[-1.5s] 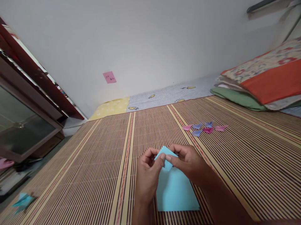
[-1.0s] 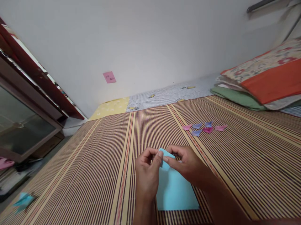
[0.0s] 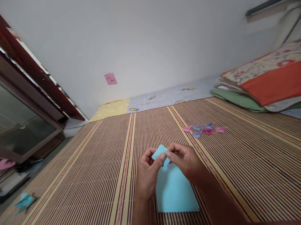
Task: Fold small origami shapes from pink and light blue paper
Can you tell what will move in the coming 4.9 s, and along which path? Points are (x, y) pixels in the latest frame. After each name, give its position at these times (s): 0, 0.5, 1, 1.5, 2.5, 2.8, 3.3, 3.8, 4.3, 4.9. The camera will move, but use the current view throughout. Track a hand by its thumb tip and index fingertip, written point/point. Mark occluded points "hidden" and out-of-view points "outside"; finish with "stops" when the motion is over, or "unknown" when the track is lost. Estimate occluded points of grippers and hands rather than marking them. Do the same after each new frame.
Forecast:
small folded light blue paper: (162, 154) (169, 159) (170, 159) (164, 158) (169, 162) (162, 159) (156, 158) (160, 154) (160, 154) (162, 156)
left hand: (164, 153)/(161, 158) (168, 157)/(168, 164) (163, 152)/(162, 160) (170, 152)/(175, 158) (167, 153)/(171, 161) (159, 150)/(163, 155) (156, 150)/(157, 156) (160, 151)/(163, 154) (159, 151)/(166, 153) (167, 157)/(171, 152)
right hand: (165, 152)/(168, 159) (167, 148)/(170, 155) (169, 144)/(172, 153) (167, 152)/(168, 157) (167, 153)/(169, 158) (172, 156)/(161, 153) (162, 160)/(155, 164) (162, 158)/(161, 165) (164, 157)/(167, 164) (167, 155)/(170, 162)

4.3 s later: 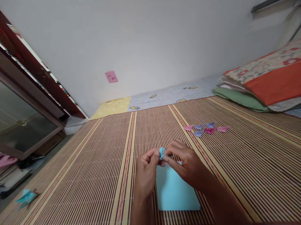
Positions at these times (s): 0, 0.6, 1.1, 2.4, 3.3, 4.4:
small folded light blue paper: (162, 153) (164, 154) (167, 154) (166, 156) (167, 157) (163, 154)
left hand: (160, 150)/(168, 151) (169, 156)/(173, 150) (167, 153)/(172, 151) (168, 155)/(173, 156) (167, 155)/(174, 156) (158, 151)/(163, 157)
right hand: (165, 156)/(168, 163) (168, 154)/(171, 161) (169, 153)/(172, 160) (167, 153)/(170, 157) (168, 153)/(168, 154) (166, 154)/(167, 162)

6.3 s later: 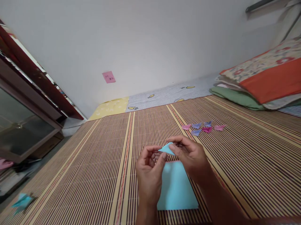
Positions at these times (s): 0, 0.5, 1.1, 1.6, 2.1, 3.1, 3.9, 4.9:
small folded light blue paper: (167, 149) (165, 150) (166, 150) (165, 153) (165, 159) (163, 151) (164, 150) (161, 149)
left hand: (166, 152)/(161, 150) (163, 150)/(161, 151) (158, 147)/(163, 149) (159, 149)/(162, 156) (168, 156)/(166, 161) (162, 150)/(163, 156) (159, 150)/(162, 160) (155, 149)/(158, 156)
right hand: (170, 145)/(167, 143) (168, 147)/(166, 147) (169, 145)/(167, 147) (169, 147)/(164, 145) (165, 153)/(165, 157) (166, 154)/(168, 162) (166, 154)/(169, 165) (167, 153)/(172, 162)

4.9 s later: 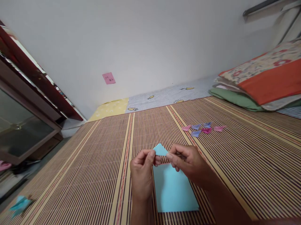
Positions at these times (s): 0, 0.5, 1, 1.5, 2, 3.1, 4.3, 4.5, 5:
small folded light blue paper: (160, 151) (163, 151) (165, 151) (163, 153) (169, 155) (170, 154) (159, 153) (159, 152) (160, 155)
left hand: (154, 150)/(157, 157) (155, 149)/(160, 158) (155, 148)/(162, 160) (154, 149)/(157, 158) (159, 149)/(161, 159) (167, 155)/(166, 148) (155, 156)/(160, 146) (157, 154)/(155, 146) (155, 151)/(151, 146)
right hand: (166, 155)/(171, 163) (171, 156)/(179, 167) (175, 157)/(179, 166) (177, 148)/(181, 160) (170, 151)/(166, 147) (169, 144)/(166, 147) (162, 157)/(158, 150) (167, 154)/(158, 152) (169, 154)/(158, 156)

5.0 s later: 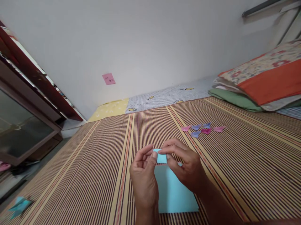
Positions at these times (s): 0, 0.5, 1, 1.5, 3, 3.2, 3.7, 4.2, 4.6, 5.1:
small folded light blue paper: (160, 156) (161, 151) (163, 156) (163, 153) (170, 154) (170, 155) (171, 158) (174, 157) (165, 150) (166, 158)
left hand: (155, 151)/(151, 147) (160, 151)/(159, 149) (164, 153)/(165, 158) (168, 156)/(166, 162) (169, 157)/(169, 169) (170, 156)/(171, 168) (171, 158)/(172, 172) (172, 157)/(173, 169) (166, 152)/(168, 163) (164, 154)/(165, 161)
right hand: (169, 155)/(158, 156) (165, 149)/(165, 153) (165, 151)/(164, 157) (166, 149)/(167, 153) (170, 144)/(174, 154) (170, 145)/(173, 155) (167, 148)/(171, 158) (171, 143)/(173, 157) (168, 148)/(172, 156) (166, 155)/(169, 164)

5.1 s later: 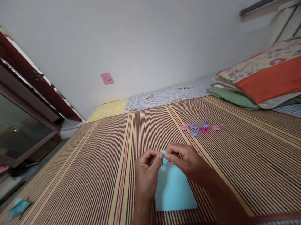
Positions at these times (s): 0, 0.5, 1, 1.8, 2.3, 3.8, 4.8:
small folded light blue paper: (164, 157) (162, 155) (159, 158) (161, 153) (161, 152) (157, 149) (157, 150)
left hand: (162, 153)/(163, 159) (161, 152)/(161, 157) (157, 151)/(157, 159) (160, 156)/(159, 150) (158, 155)/(158, 153) (154, 152)/(154, 153) (155, 152)/(155, 153)
right hand: (164, 154)/(167, 163) (163, 151)/(166, 155) (163, 154)/(159, 154) (167, 155)/(164, 152) (166, 155)/(164, 152) (161, 151)/(160, 151) (161, 152)/(163, 154)

